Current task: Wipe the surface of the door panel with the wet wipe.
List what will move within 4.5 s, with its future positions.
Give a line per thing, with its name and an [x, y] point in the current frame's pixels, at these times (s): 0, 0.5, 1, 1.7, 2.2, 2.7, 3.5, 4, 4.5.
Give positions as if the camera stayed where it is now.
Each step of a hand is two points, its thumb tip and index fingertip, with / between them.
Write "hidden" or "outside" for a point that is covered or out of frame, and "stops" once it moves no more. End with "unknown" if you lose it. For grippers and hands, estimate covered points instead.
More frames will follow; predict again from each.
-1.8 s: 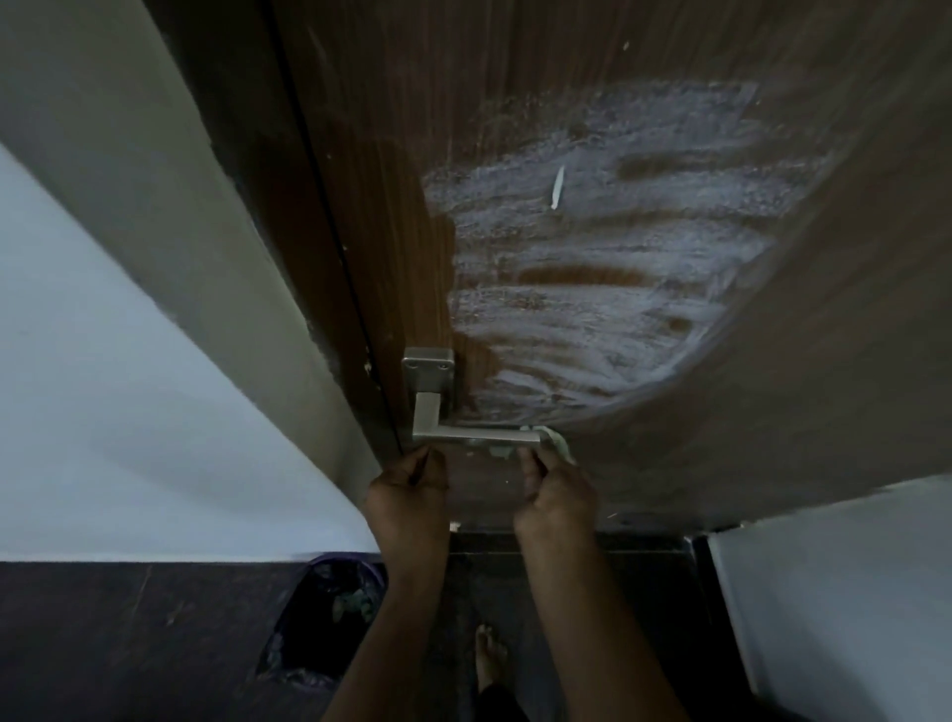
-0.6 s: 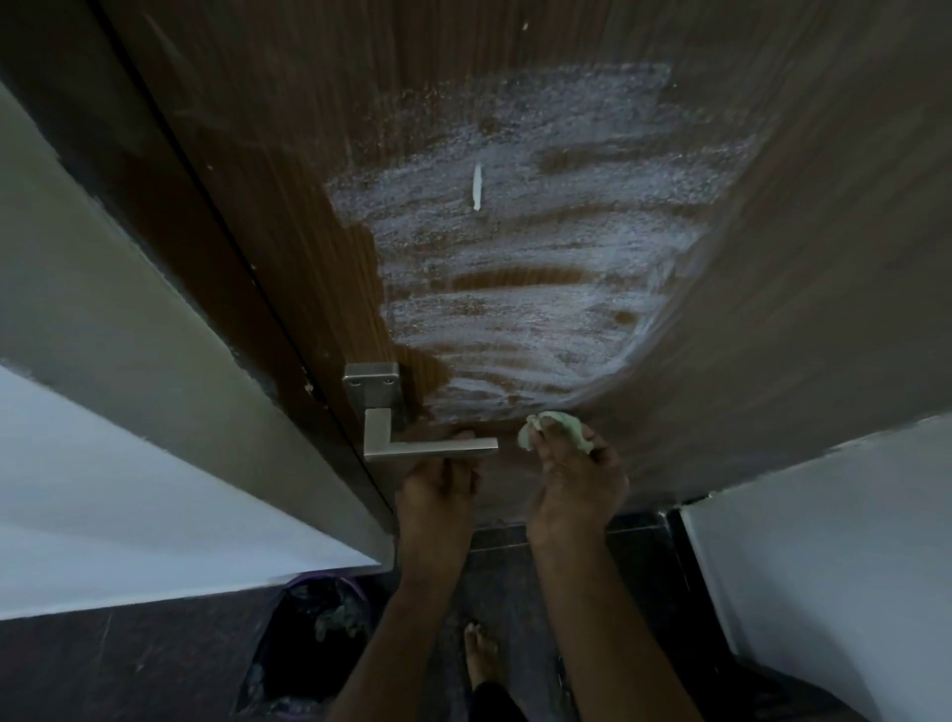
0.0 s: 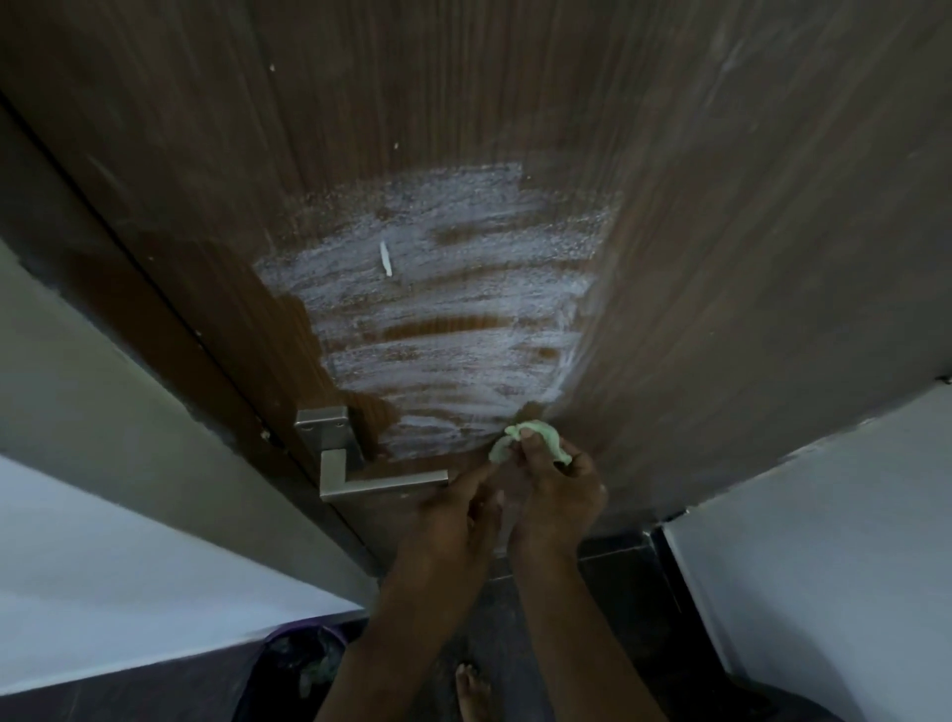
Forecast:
crumpled green wet wipe: [531, 438] [539, 430] [555, 399] [580, 273] [570, 203] [425, 237] [342, 214] [323, 194] [94, 197]
left hand: [502, 488]/[504, 447] [463, 445]/[471, 406] [475, 423]/[487, 378] [472, 384]/[487, 343] [439, 350]/[457, 296] [326, 370]/[339, 311] [213, 416]/[228, 351] [234, 412]/[218, 333] [257, 423]/[220, 349]
right hand: [524, 433]/[539, 436] [533, 427]/[555, 414] [550, 396]/[576, 391] [591, 290]/[612, 255] [602, 217]/[615, 187] [442, 267]/[450, 237] [357, 245]/[356, 198] [335, 224]/[333, 177] [164, 251]/[103, 178]

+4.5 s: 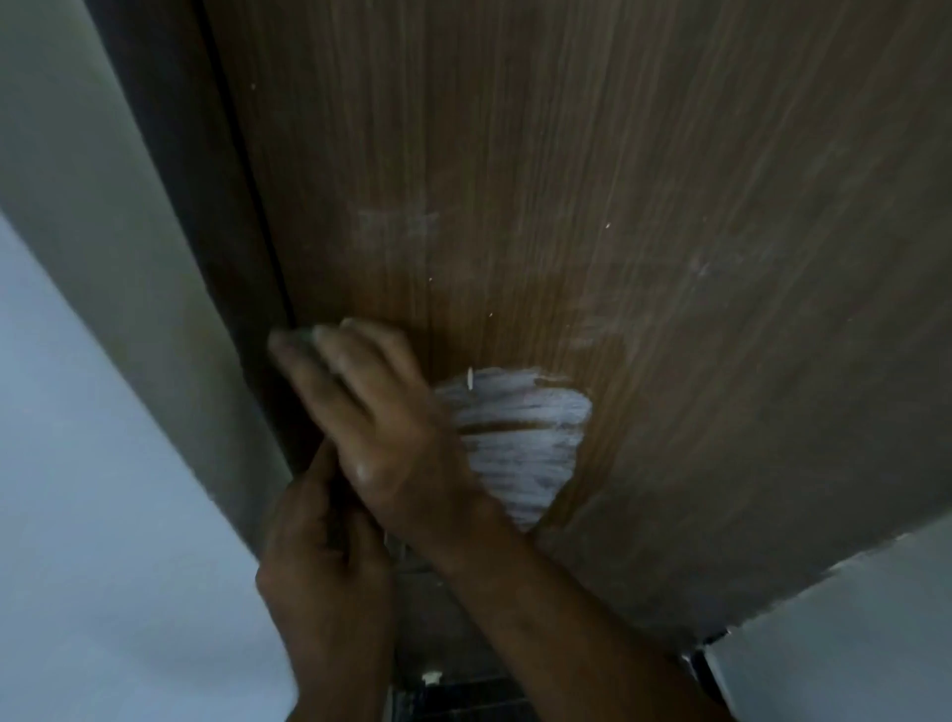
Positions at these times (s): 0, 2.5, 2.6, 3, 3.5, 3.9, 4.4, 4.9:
crumpled green wet wipe: [305, 341] hidden [489, 432] [484, 425] [416, 487] [487, 463] [439, 496] [435, 489]

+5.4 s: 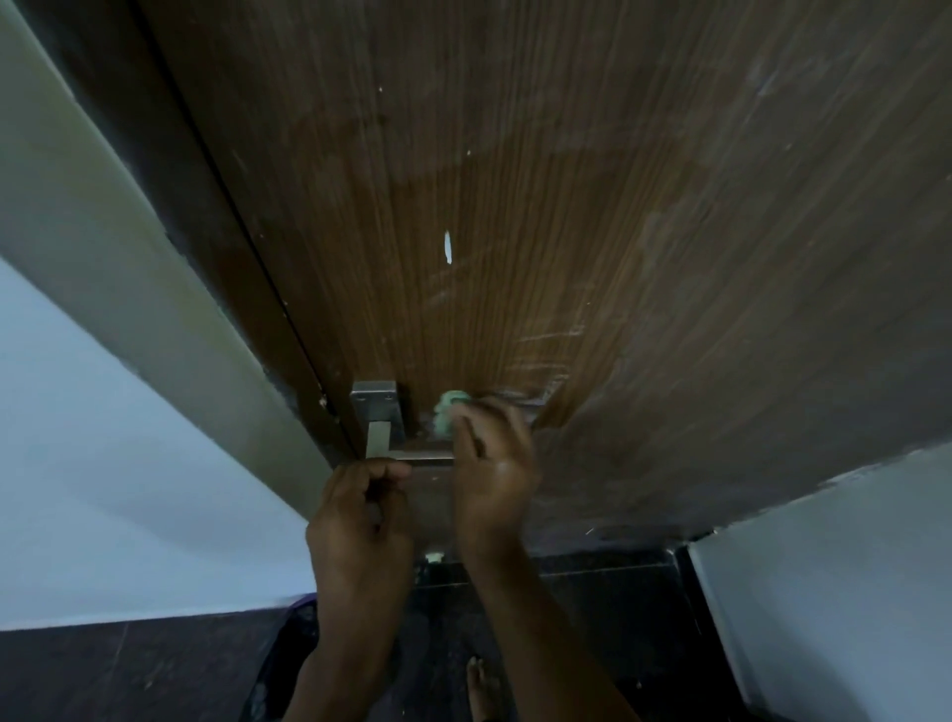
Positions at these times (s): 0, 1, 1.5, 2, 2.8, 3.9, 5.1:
crumpled green wet wipe: [449, 409] [445, 431] [471, 436] [494, 441] [525, 417] [446, 349] [428, 423]
left hand: [386, 492]/[410, 472] [401, 512]/[419, 498] [380, 534]/[405, 504] [422, 524]/[448, 518] [459, 460]/[488, 440] [418, 466]/[445, 441] [412, 502]/[435, 492]
right hand: [462, 410]/[461, 399] [456, 432]/[464, 425] unknown

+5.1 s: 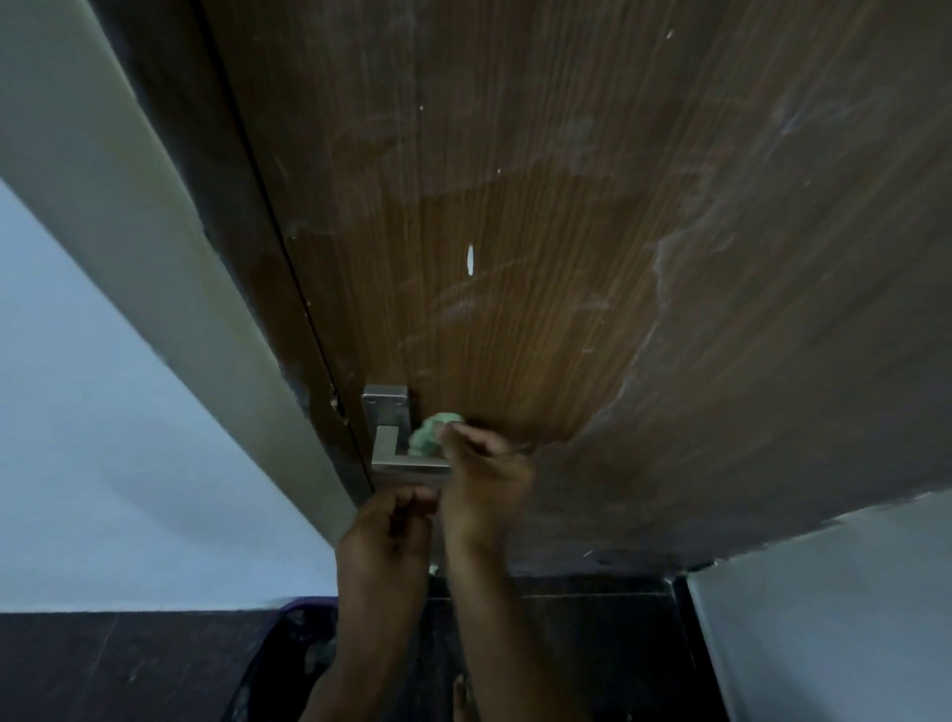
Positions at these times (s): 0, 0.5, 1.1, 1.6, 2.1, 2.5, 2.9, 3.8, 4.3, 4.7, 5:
crumpled green wet wipe: [434, 432] [458, 429] [485, 426] [415, 298] [538, 303] [469, 194] [363, 377] [527, 217] [319, 417] [301, 397] [340, 449]
left hand: [413, 509]/[437, 501] [420, 508]/[443, 496] [407, 502]/[430, 480] [375, 464]/[398, 445] [365, 460]/[383, 438] [351, 475]/[365, 450] [350, 493]/[349, 468] [343, 495]/[342, 474] [334, 525]/[334, 497] [316, 565]/[317, 540] [286, 620]/[287, 593]

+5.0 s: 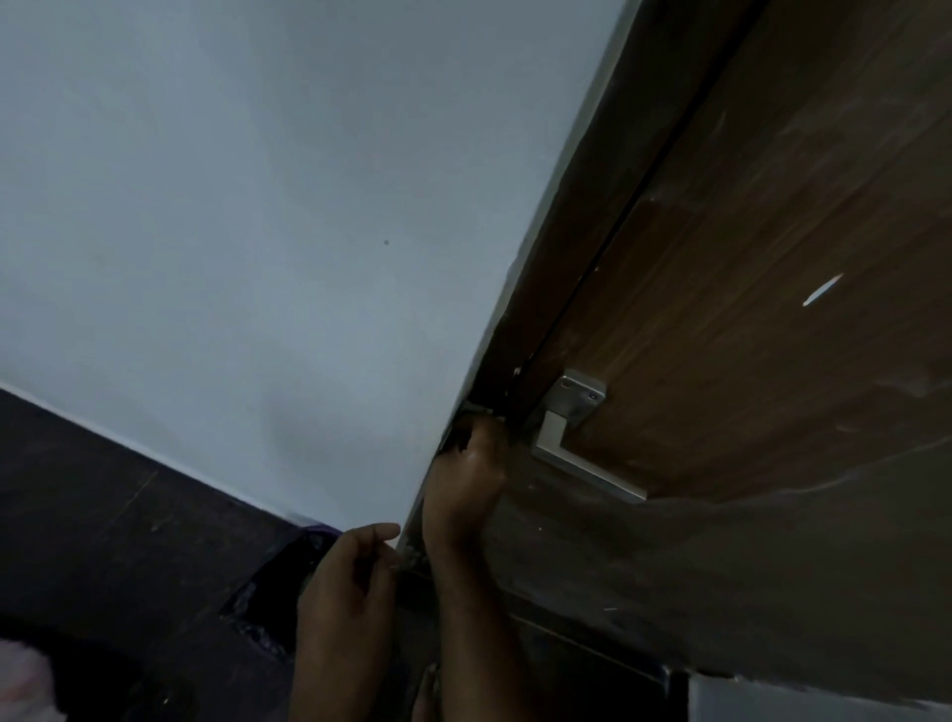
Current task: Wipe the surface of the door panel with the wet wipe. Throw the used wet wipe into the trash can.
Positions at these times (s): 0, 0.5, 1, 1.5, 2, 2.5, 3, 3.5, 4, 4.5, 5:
crumpled green wet wipe: [476, 412] [493, 435] [568, 446] [662, 459] [651, 456] [769, 423] [849, 453] outside outside outside [376, 713]
left hand: [389, 556]/[404, 532] [418, 514]/[445, 492] [481, 515]/[503, 497] [588, 511]/[633, 506] [581, 496]/[624, 488] [590, 456]/[624, 433] [634, 445]/[669, 432] outside outside outside [319, 721]/[336, 699]
right hand: [459, 423]/[458, 411] [479, 454]/[485, 447] [539, 465]/[553, 466] [647, 474]/[669, 474] [638, 464]/[655, 463] [725, 430]/[754, 438] [789, 452]/[839, 467] outside outside outside [375, 721]/[384, 720]

